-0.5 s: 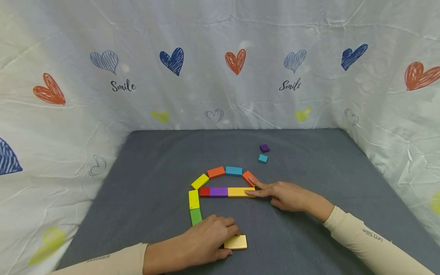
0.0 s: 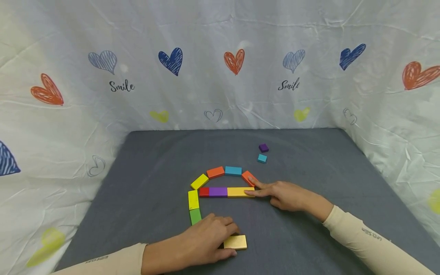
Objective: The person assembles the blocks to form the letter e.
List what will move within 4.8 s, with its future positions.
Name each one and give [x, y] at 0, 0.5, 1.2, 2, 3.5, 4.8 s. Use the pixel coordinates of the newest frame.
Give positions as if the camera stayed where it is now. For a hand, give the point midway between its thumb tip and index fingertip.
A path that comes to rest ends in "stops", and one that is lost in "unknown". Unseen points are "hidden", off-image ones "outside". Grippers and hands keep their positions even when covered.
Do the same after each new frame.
small light blue square block: [262, 158] [262, 158] [262, 158] [263, 158] [248, 162] [255, 234]
left hand: [237, 246] [240, 209] [249, 157] [266, 158] [250, 165] [258, 240]

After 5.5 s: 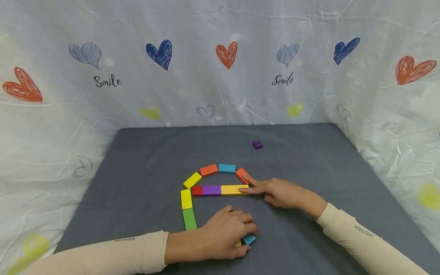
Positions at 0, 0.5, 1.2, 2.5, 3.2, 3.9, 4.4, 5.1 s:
small dark purple square block: [258, 144] [258, 144] [258, 144] [258, 144] [260, 144] [244, 146] [233, 148] [213, 151]
left hand: [252, 244] [251, 242] [253, 238] [242, 143] [259, 146] [248, 146] [231, 148] [212, 154]

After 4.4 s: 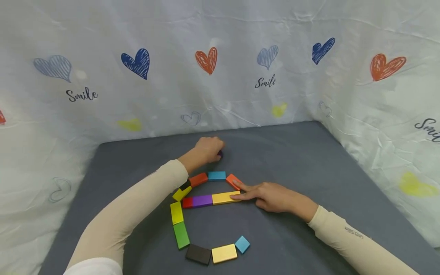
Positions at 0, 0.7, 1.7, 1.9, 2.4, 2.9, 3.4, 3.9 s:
small dark purple square block: [221, 154] [200, 158] [226, 213] [234, 221] [245, 226] [245, 228] stops
left hand: [219, 154] [199, 161] [226, 216] [234, 225] [243, 230] stops

